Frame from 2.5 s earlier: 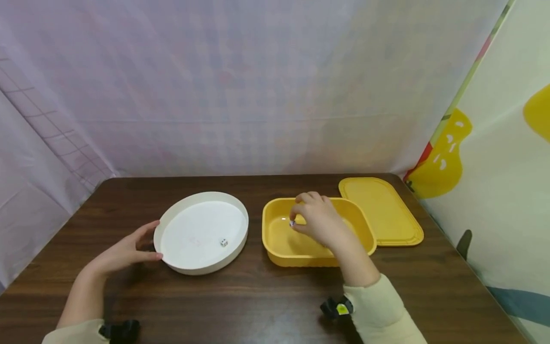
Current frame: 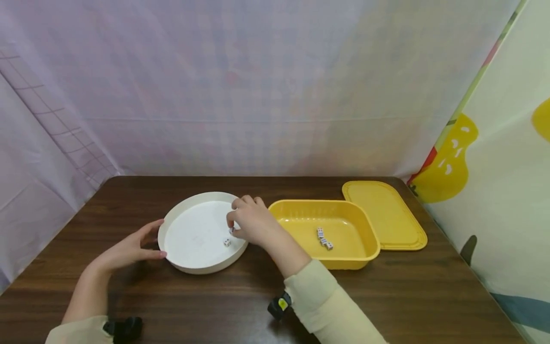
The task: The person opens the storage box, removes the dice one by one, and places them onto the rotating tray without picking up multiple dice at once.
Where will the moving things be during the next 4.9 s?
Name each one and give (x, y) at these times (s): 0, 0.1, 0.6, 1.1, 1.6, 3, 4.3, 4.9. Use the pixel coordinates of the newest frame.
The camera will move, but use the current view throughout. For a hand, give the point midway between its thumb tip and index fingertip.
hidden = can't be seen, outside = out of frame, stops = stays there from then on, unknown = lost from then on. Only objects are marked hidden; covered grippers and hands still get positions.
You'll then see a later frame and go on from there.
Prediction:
right hand: (241, 230) (241, 230) (242, 231) (241, 231) (242, 231) (264, 232) (295, 230) (311, 230)

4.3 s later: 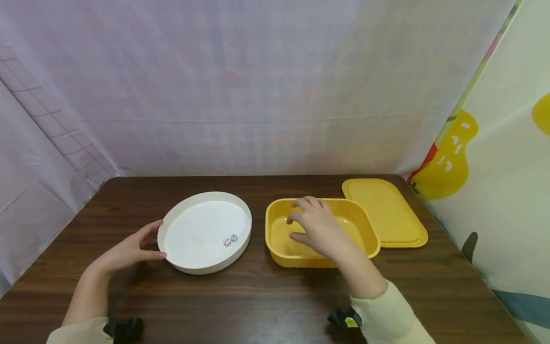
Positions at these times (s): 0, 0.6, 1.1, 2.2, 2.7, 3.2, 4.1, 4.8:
small white die: (330, 245) (330, 245) (330, 245) (330, 245) (329, 243) (329, 242) (329, 239) (320, 235)
right hand: (296, 229) (312, 229) (324, 233) (335, 240) (335, 241) (335, 242) (336, 237) (327, 234)

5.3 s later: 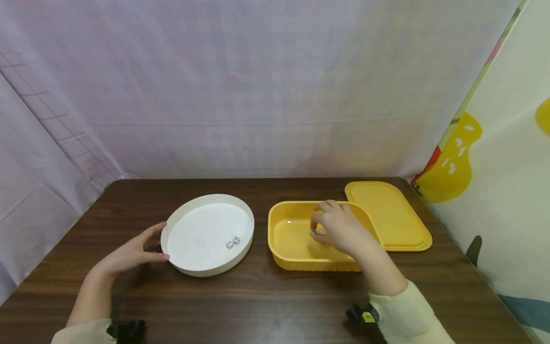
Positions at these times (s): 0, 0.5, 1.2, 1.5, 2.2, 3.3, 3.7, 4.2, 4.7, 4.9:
small white die: (313, 233) (300, 232) (280, 233) (273, 233) (254, 235) (243, 231) stops
right hand: (319, 233) (306, 231) (288, 233) (281, 234) (265, 235) (252, 230) (250, 230) (250, 230) (253, 232) (256, 232)

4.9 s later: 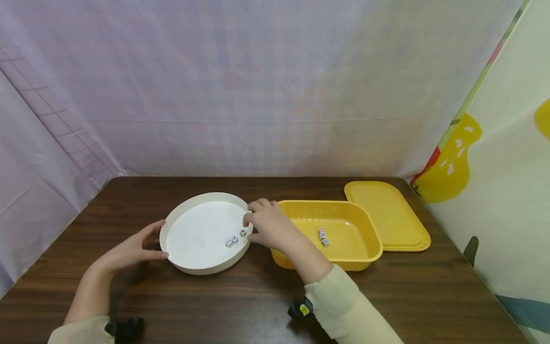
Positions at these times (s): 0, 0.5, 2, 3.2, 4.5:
right hand: (255, 231) (262, 231) (293, 232) (322, 237) (330, 241)

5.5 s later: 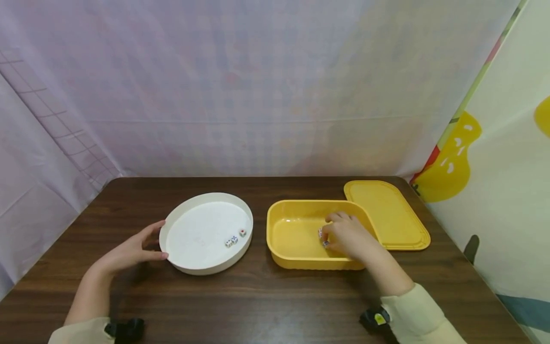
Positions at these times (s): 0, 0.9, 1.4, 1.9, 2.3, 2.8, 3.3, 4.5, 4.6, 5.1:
small white die: (326, 242) (321, 238) (310, 233) (297, 232) (287, 232) (276, 232) (261, 235) (232, 245) (232, 245) (227, 249)
right hand: (331, 243) (326, 238) (315, 232) (303, 232) (294, 232) (283, 232) (270, 235) (242, 243) stops

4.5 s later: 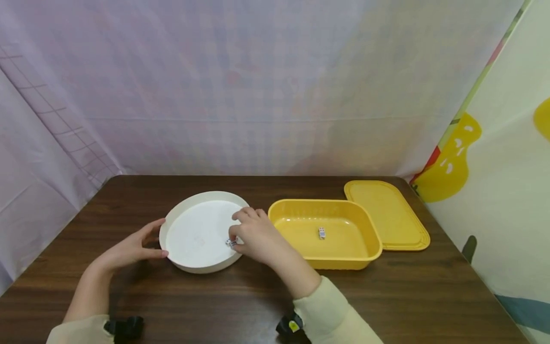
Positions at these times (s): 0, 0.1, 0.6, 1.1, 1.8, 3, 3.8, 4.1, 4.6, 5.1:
small white die: (233, 244) (232, 244) (228, 248) (229, 255) stops
right hand: (242, 242) (242, 243) (238, 245) (238, 245) (250, 238) (277, 236) (296, 234) (304, 234) (314, 233) (320, 232)

